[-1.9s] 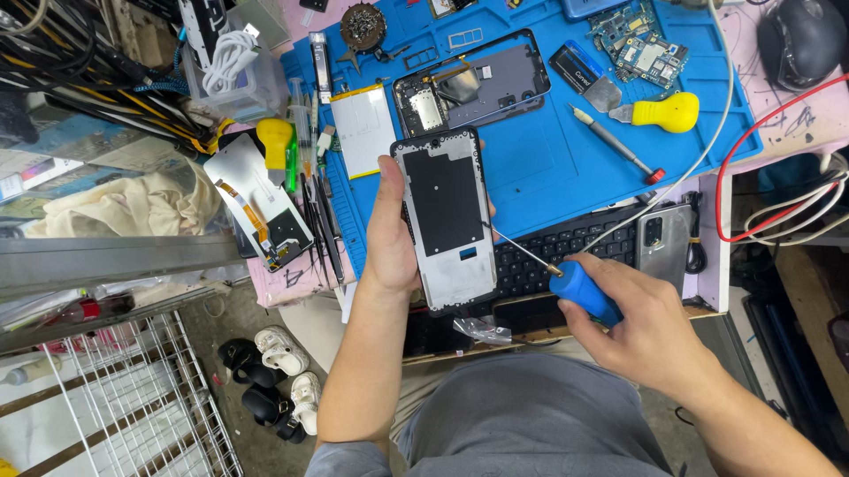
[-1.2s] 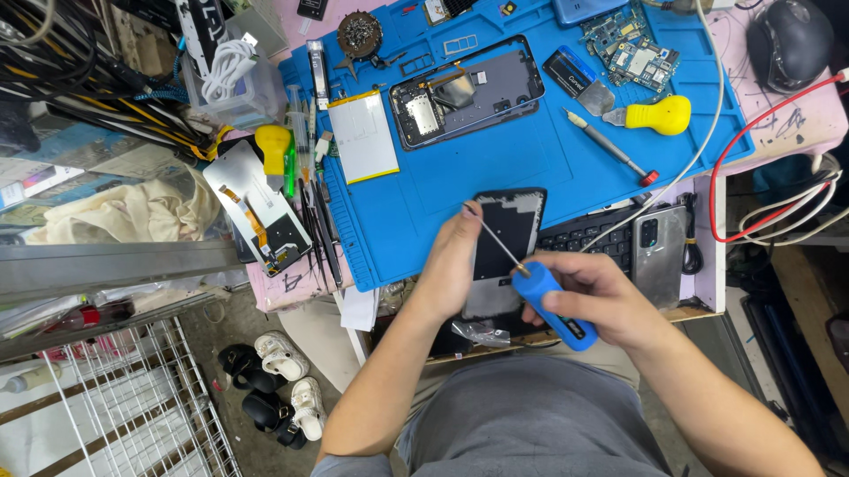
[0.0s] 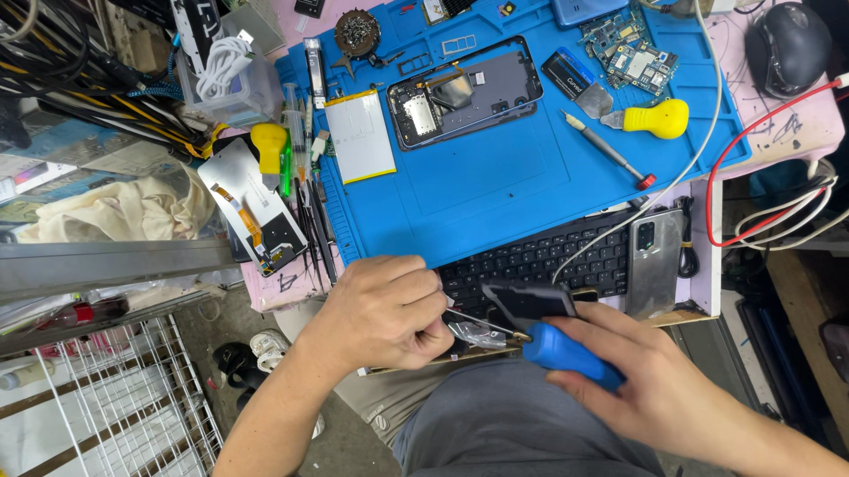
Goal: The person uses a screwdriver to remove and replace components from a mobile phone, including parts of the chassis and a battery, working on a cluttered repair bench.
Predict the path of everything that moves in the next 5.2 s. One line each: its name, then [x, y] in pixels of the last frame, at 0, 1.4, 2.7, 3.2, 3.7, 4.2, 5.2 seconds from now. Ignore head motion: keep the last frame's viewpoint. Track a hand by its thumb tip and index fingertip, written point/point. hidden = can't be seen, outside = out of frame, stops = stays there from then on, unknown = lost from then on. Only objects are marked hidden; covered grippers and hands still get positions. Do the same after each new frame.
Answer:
silver and black phone chassis frame: [531, 305] [521, 220] [476, 168] [473, 172] [486, 179] [493, 184] [511, 214]
blue electric screwdriver: [573, 358] [566, 271] [584, 310] [585, 309] [607, 276] [627, 259] [622, 275]
left hand: [430, 310]/[418, 316] [199, 207]/[205, 174] [420, 188]/[497, 191] [418, 191]/[497, 192] [429, 202]/[500, 203] [434, 207]/[503, 208] [438, 210]/[515, 217]
right hand: [554, 382]/[550, 320] [573, 240]/[545, 241] [567, 317]/[579, 278] [568, 316]/[579, 278] [586, 280]/[607, 239] [603, 264]/[623, 225] [620, 285]/[601, 240]

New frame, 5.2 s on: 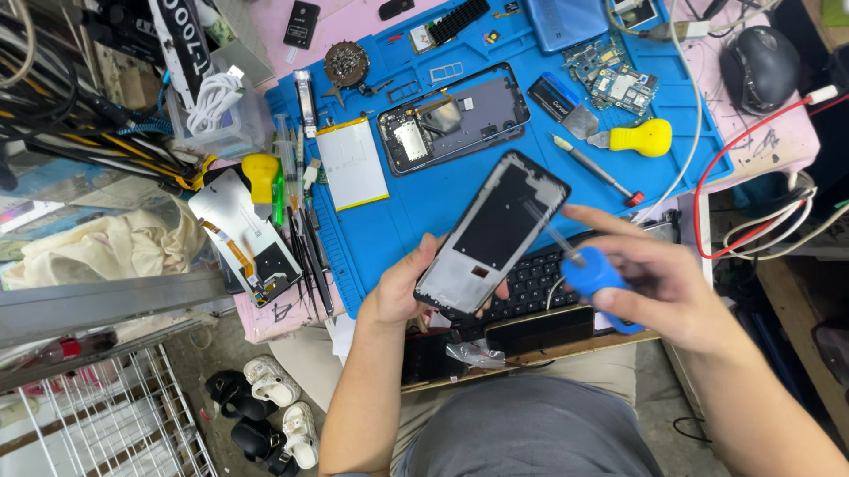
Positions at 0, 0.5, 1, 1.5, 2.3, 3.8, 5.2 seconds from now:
silver and black phone chassis frame: [494, 236] [500, 231] [398, 217] [392, 221] [396, 223] [400, 239] [408, 238]
blue electric screwdriver: [604, 290] [564, 287] [579, 314] [584, 310] [587, 316] [580, 318] [573, 321]
left hand: [423, 236]/[498, 239] [497, 292]/[434, 194] [345, 223]/[400, 152] [339, 232]/[411, 158] [290, 195]/[407, 135] [305, 242]/[393, 164] [314, 242]/[410, 176]
right hand: [602, 300]/[581, 257] [570, 282]/[551, 244] [562, 326]/[567, 281] [567, 318]/[578, 273] [570, 330]/[576, 280] [562, 327]/[567, 282] [553, 332]/[559, 287]

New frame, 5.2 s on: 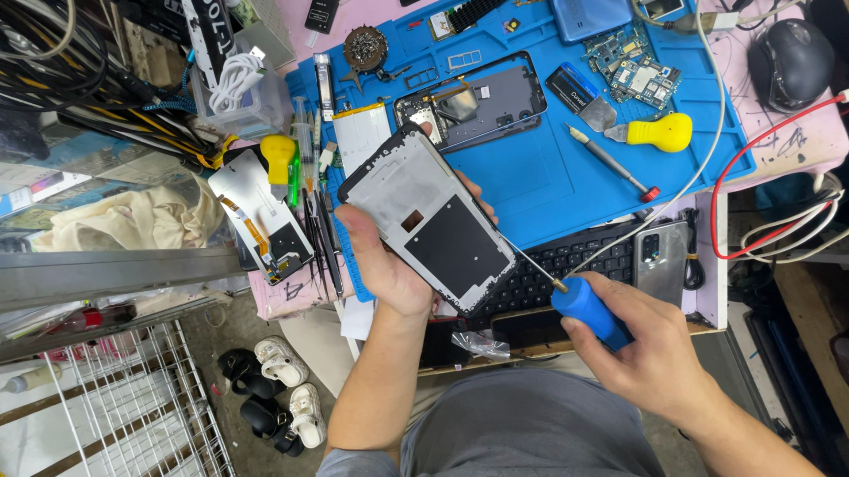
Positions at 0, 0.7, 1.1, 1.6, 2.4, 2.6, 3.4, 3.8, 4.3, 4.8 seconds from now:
silver and black phone chassis frame: [427, 219] [441, 232] [435, 230] [447, 237] [459, 248] [460, 250] [443, 244] [495, 258] [487, 274] [468, 272]
blue electric screwdriver: [590, 313] [592, 303] [590, 306] [591, 303] [594, 295] [593, 294] [615, 313] [581, 290] [567, 300] [565, 306]
left hand: [334, 217]/[432, 156] [347, 230]/[440, 162] [351, 233]/[439, 156] [365, 236]/[452, 158] [384, 241]/[484, 197] [388, 244]/[487, 199] [371, 226]/[446, 170] [474, 221]/[465, 182] [499, 223]/[475, 198] [438, 239]/[470, 179]
right hand: [569, 323]/[578, 278] [570, 312]/[580, 266] [569, 317]/[580, 269] [569, 312]/[580, 268] [570, 305]/[580, 259] [571, 304]/[580, 258] [597, 328]/[602, 278] [547, 288]/[567, 249] [533, 317]/[556, 274] [549, 309]/[550, 267]

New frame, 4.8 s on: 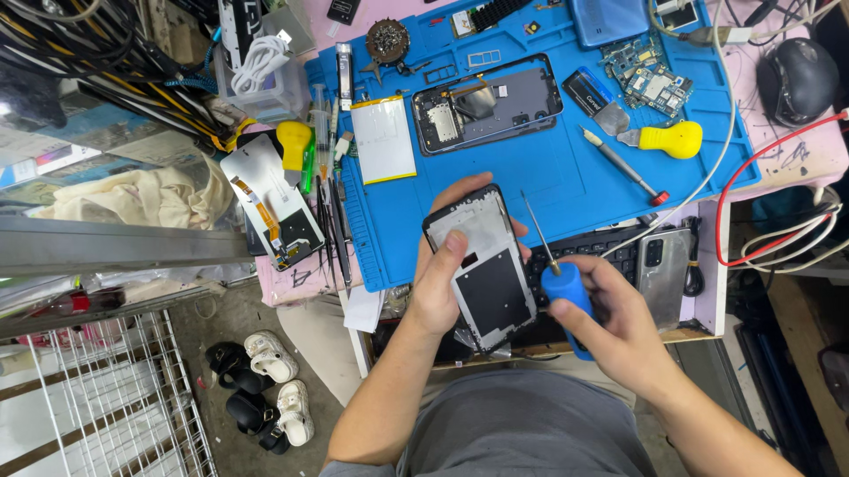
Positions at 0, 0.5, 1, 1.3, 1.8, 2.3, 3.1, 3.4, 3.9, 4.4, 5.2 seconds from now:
silver and black phone chassis frame: [482, 268] [477, 263] [481, 266] [481, 273] [479, 284] [478, 297] [484, 307] [487, 304] [493, 303] [498, 303] [502, 296]
blue electric screwdriver: [570, 307] [586, 314] [583, 312] [593, 304] [605, 302] [619, 304] [610, 302] [608, 305] [599, 305] stops
left hand: [456, 233]/[485, 176] [445, 234]/[478, 172] [444, 239]/[484, 177] [445, 243]/[493, 183] [412, 232]/[508, 198] [414, 219]/[530, 223] [454, 221]/[546, 240] [452, 219]/[546, 234] [448, 218]/[547, 230] [449, 221]/[547, 226] [448, 222]/[539, 214]
right hand: [555, 309]/[557, 268] [564, 321]/[575, 277] [562, 319]/[569, 278] [572, 311]/[581, 268] [583, 312]/[596, 262] [596, 320]/[603, 265] [589, 320]/[592, 262] [589, 323]/[593, 265] [577, 321]/[586, 265] [572, 322]/[580, 270] [576, 321]/[583, 273]

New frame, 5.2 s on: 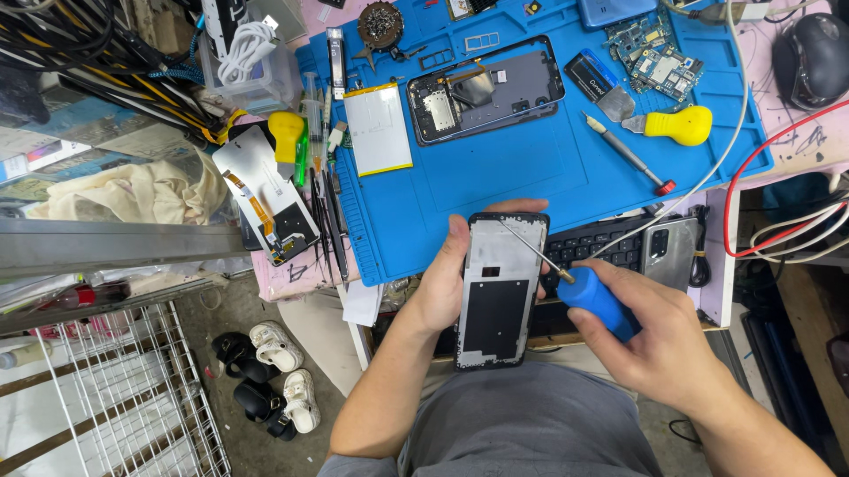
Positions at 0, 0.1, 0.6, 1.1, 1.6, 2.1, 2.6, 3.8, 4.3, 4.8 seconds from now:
silver and black phone chassis frame: [500, 290] [498, 285] [419, 197] [388, 194] [385, 197] [381, 202] [371, 207] [486, 196] [512, 189] [511, 189]
blue electric screwdriver: [598, 305] [600, 300] [576, 333] [571, 339] [571, 340] [577, 339] [586, 333] [600, 302] [612, 302] [602, 321]
left hand: [444, 214]/[539, 205] [438, 208]/[531, 197] [306, 184]/[367, 113] [259, 227]/[318, 123] [250, 226]/[317, 123] [248, 233]/[308, 126] [236, 247]/[289, 139] [412, 231]/[403, 169] [459, 258]/[446, 190] [499, 286]/[487, 273]
right hand: [577, 315]/[584, 266] [583, 311]/[588, 263] [566, 327]/[545, 289] [555, 352]/[556, 300] [553, 356]/[555, 303] [559, 353]/[562, 301] [568, 344]/[569, 297] [618, 275]/[580, 253] [628, 272]/[590, 253] [583, 336]/[573, 294]

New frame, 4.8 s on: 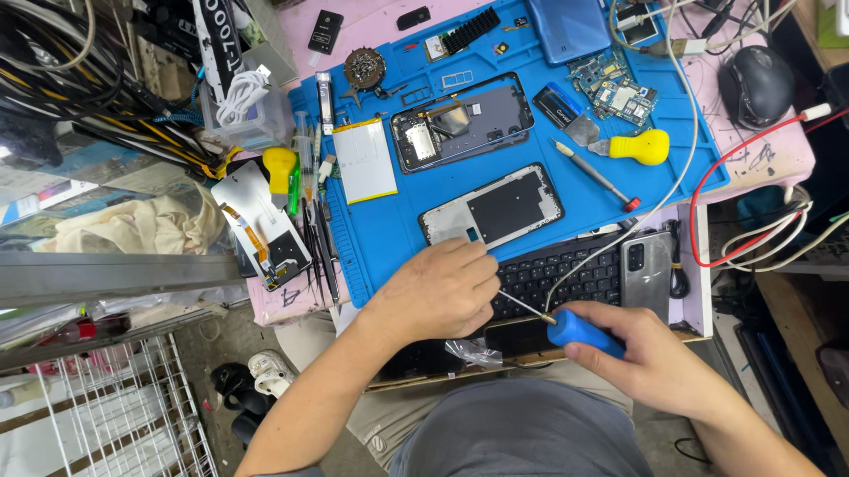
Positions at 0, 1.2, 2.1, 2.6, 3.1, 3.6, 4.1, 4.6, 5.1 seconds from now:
silver and black phone chassis frame: [491, 211] [491, 211] [491, 211] [491, 211] [491, 211] [492, 201] [506, 176] [522, 187] [527, 132]
blue electric screwdriver: [586, 337] [582, 345] [689, 241] [740, 189] [741, 170] [741, 162] [758, 150] stops
white phone battery with yellow edges: [365, 160] [365, 160] [372, 155] [372, 205] [377, 225] stops
yellow-handled scraper: [637, 147] [637, 147] [637, 147] [637, 147] [637, 147] [637, 147] [637, 147] [647, 138] [620, 173]
left hand: [485, 305]/[474, 293] [429, 314]/[434, 303] [403, 172]/[343, 137] [400, 215]/[337, 181] [429, 250]/[398, 211] [497, 246]/[476, 174] [517, 218]/[475, 160] [551, 219]/[489, 167] [575, 159]/[500, 116]
right hand: [569, 352]/[558, 311] [570, 365]/[557, 311] [674, 239]/[701, 196] [724, 167]/[764, 137] [738, 138]/[762, 124] [743, 137]/[771, 120] [698, 161]/[692, 148] [638, 150]/[653, 128] [599, 175]/[623, 170]

